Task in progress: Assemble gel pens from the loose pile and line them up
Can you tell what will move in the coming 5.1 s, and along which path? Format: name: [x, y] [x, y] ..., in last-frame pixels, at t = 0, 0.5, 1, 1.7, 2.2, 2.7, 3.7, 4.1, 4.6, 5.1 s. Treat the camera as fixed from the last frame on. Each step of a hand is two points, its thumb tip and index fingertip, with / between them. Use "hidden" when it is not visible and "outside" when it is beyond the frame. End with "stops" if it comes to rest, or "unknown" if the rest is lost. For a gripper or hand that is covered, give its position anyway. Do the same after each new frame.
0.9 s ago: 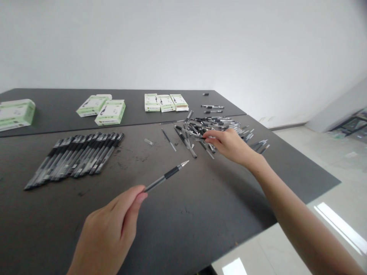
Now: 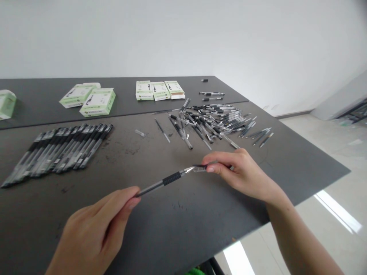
gel pen with black grip: [163, 182] [165, 185] [168, 190] [178, 199] [180, 197] [168, 181] [109, 149] [97, 152] [99, 150] [99, 148]
clear pen cap with black clip: [200, 167] [202, 170] [196, 178] [208, 189] [212, 184] [195, 154] [117, 130] [109, 133] stops
left hand: [132, 201]/[138, 192] [132, 205]/[139, 194] [132, 208]/[140, 197] [141, 216]/[150, 203] [142, 215]/[150, 204] [147, 207]/[154, 216] [104, 239]/[103, 238] [101, 240]/[102, 251] [103, 237]/[105, 252] [114, 227]/[113, 232]
right hand: [207, 166]/[203, 169] [209, 169]/[204, 171] [205, 175]/[201, 177] [240, 157]/[190, 128] [260, 137]/[215, 112] [151, 189]/[160, 193] [97, 136]/[114, 145] [96, 143]/[109, 154] [96, 143]/[107, 149] [100, 124]/[113, 133]

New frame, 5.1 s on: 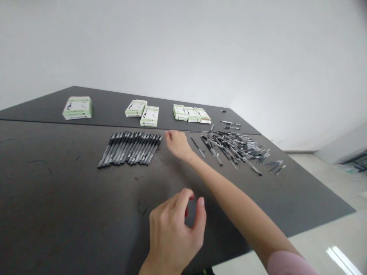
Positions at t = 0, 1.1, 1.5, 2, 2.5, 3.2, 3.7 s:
clear pen barrel with black grip: [214, 153] [228, 158] [192, 184] [180, 190] [183, 192] [196, 190] [200, 191]
black ink refill: [197, 147] [197, 147] [197, 147] [197, 147] [192, 150] [263, 145] [254, 140]
left hand: [197, 201]/[193, 205] [205, 179]/[195, 174] [211, 182]/[205, 171] [194, 186]/[192, 180] [193, 190]/[193, 180] [209, 190]/[204, 182] [213, 191]/[206, 183]
right hand: [167, 134]/[168, 141] [233, 174]/[234, 179] [207, 208]/[205, 202] [193, 146]/[196, 144] [189, 150]/[190, 146] [252, 154]/[245, 157] [243, 155]/[227, 153]

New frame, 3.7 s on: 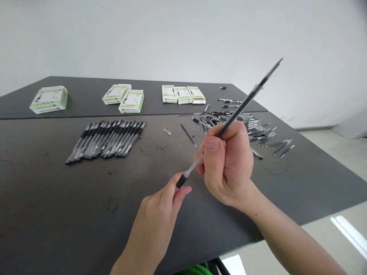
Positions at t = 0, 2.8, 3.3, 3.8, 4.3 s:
clear pen barrel with black grip: [178, 186] [183, 195] [183, 194] [182, 194] [171, 192]
black ink refill: [234, 118] hidden hidden [273, 138] [191, 159]
left hand: [188, 189]/[185, 177] [192, 198]/[189, 177] [192, 198]/[188, 176] [192, 199]/[189, 177] [181, 192]/[185, 186]

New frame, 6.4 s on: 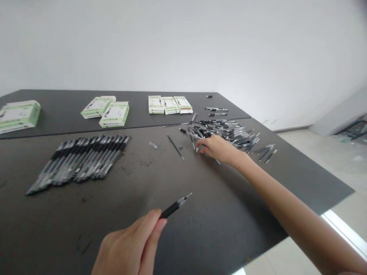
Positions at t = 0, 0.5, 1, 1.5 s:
small silver pen tip cone: [197, 150] [199, 154] [195, 166] [196, 167]
right hand: [202, 151]/[198, 148] [201, 154]/[201, 154] [198, 167]/[202, 168] [199, 166]/[192, 162]

